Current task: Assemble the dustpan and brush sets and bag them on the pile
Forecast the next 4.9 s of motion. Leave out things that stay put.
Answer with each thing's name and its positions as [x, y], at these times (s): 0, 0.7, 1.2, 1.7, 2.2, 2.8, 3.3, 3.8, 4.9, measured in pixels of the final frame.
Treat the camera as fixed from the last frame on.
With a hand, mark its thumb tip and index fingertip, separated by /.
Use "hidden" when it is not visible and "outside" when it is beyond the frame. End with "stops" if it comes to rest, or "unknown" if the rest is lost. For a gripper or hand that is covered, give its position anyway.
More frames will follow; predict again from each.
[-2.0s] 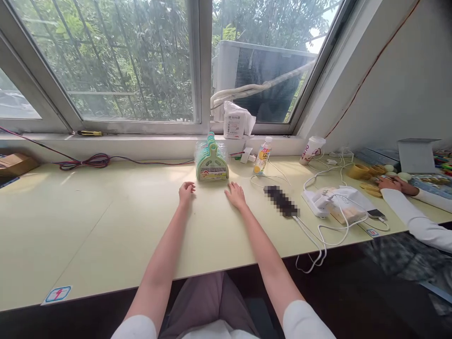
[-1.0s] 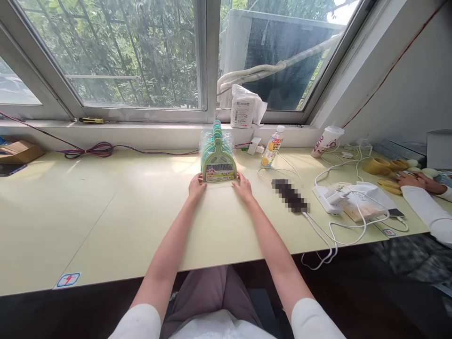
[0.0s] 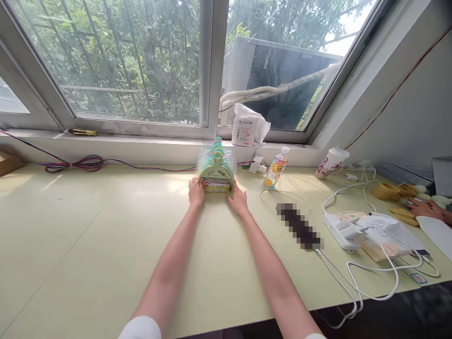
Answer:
left hand: [201, 180]/[200, 179] [201, 181]/[197, 178] [201, 182]/[198, 178] [199, 180]/[198, 183] [200, 179]/[199, 182] [201, 180]/[200, 181] [192, 189]/[191, 188] [193, 203]/[197, 203] [197, 205]/[201, 204]
right hand: [229, 195]/[235, 181] [231, 192]/[228, 182] [233, 194]/[228, 184] [232, 193]/[231, 180] [232, 192]/[231, 180] [233, 194]/[229, 183] [237, 194]/[233, 185] [238, 207]/[232, 205] [231, 190]/[236, 187]

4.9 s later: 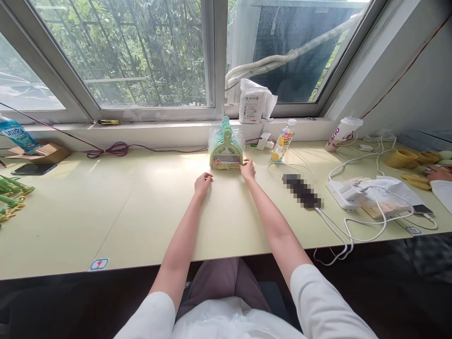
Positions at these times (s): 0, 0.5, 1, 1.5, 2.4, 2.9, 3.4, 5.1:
light green dustpan: [227, 154] [224, 163] [207, 165] [202, 167] stops
light green hand brush: [227, 153] [224, 160] [205, 164] [201, 166] stops
colorful label card: [227, 165] [225, 174] [211, 175] [206, 177] stops
clear plastic bag: [227, 152] [224, 160] [206, 164] [201, 166] stops
left hand: [209, 177]/[213, 177] [205, 169]/[199, 165] [194, 167]/[197, 165] [191, 167]/[192, 166] stops
right hand: [239, 164]/[244, 162] [239, 172]/[239, 169] [236, 172]/[230, 170] [224, 171]/[218, 167] [235, 165]/[223, 159] [237, 168]/[225, 162] [235, 164]/[230, 154] [239, 154]/[243, 148]

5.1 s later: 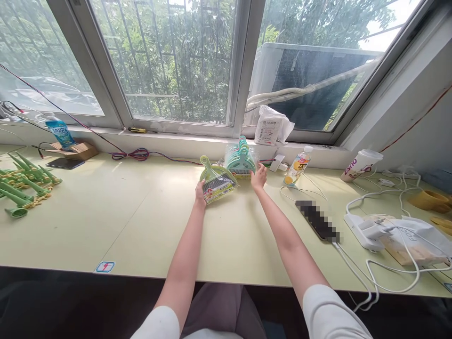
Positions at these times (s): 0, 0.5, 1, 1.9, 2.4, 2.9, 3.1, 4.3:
light green dustpan: [216, 181] [216, 180] [216, 179] [225, 187] [235, 189] [237, 192] [238, 191] [234, 199]
light green hand brush: [215, 179] [215, 179] [214, 178] [223, 185] [233, 187] [234, 191] [235, 190] [233, 197]
colorful label card: [219, 190] [219, 190] [219, 189] [230, 198] [242, 198] [243, 199] [244, 200] [278, 198]
clear plastic bag: [215, 179] [215, 178] [215, 178] [223, 185] [233, 187] [234, 190] [235, 190] [184, 190]
right hand: [252, 172]/[257, 166] [254, 175]/[255, 177] [253, 176]/[255, 177] [234, 202]/[233, 207] [246, 195]/[248, 194] [246, 196]/[247, 191] [248, 196]/[251, 189] [284, 196]/[274, 195]

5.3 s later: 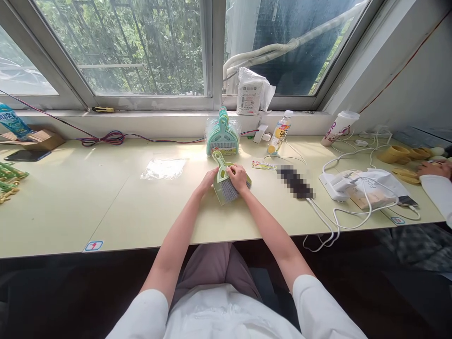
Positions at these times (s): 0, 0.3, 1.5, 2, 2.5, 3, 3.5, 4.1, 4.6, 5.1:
light green dustpan: [229, 184] [214, 177] [214, 181] [232, 185] [231, 187] [232, 186] [233, 186] [232, 178] [218, 167] [217, 167]
light green hand brush: [225, 181] [242, 177] [237, 181] [229, 186] [229, 188] [230, 187] [231, 187] [228, 177] [217, 165] [216, 164]
colorful label card: [262, 166] [262, 166] [262, 166] [262, 166] [262, 166] [262, 166] [262, 166] [262, 166] [262, 167] [245, 170]
left hand: [217, 167]/[224, 169] [205, 166]/[207, 172] [203, 170]/[202, 174] [217, 175]/[219, 175] [214, 178]/[220, 177] [216, 179]/[220, 180] [217, 179]/[220, 180] [228, 177]/[230, 171] [213, 169]/[211, 164] [212, 169]/[210, 164]
right hand: [230, 166]/[229, 174] [245, 162]/[243, 169] [235, 171]/[237, 172] [224, 175]/[228, 176] [222, 179]/[225, 179] [223, 180]/[226, 180] [224, 181]/[226, 180] [231, 166]/[231, 167] [246, 171]/[249, 164] [237, 171]/[238, 169]

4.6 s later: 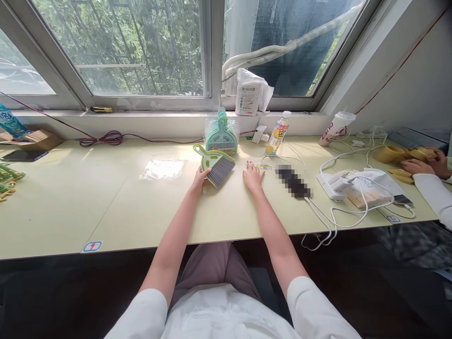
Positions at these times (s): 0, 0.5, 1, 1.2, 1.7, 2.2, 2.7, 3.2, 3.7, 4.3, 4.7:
colorful label card: [261, 167] [243, 170] [238, 168] [241, 163] [231, 171] stops
clear plastic bag: [162, 169] [162, 169] [162, 169] [162, 169] [162, 169] [162, 169] [162, 169] [162, 169] [165, 169] [174, 165] [179, 168]
left hand: [212, 169]/[209, 164] [211, 169]/[209, 164] [211, 169]/[209, 165] [211, 169]/[209, 165] [215, 169]/[214, 165] [221, 178]/[219, 167] [216, 174]/[214, 165] [216, 171]/[217, 165] [189, 174]/[191, 168] [186, 170]/[190, 161] [197, 170]/[200, 171]
right hand: [245, 171]/[248, 164] [236, 171]/[237, 170] [238, 172]/[240, 163] [242, 164]/[242, 158] [217, 175]/[219, 160] [222, 172]/[222, 157] [236, 166]/[240, 162] [229, 169]/[230, 167] stops

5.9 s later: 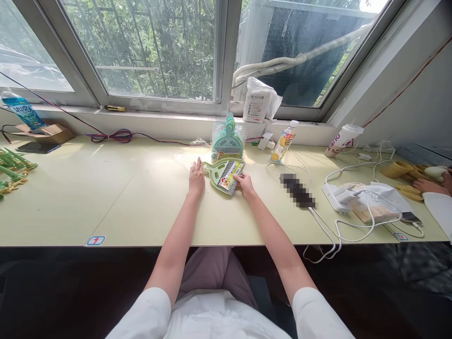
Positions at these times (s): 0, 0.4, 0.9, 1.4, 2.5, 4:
light green dustpan: [224, 175] [229, 171] [230, 168] [231, 165] stops
light green hand brush: [222, 173] [226, 169] [228, 167] [229, 163] stops
clear plastic bag: [195, 157] [200, 153] [219, 152] [223, 150] [228, 156] [230, 159]
left hand: [201, 176]/[204, 160] [204, 176]/[211, 158] [211, 175]/[222, 165] [209, 165]/[193, 154] [226, 177]/[227, 171] [229, 176]/[231, 170]

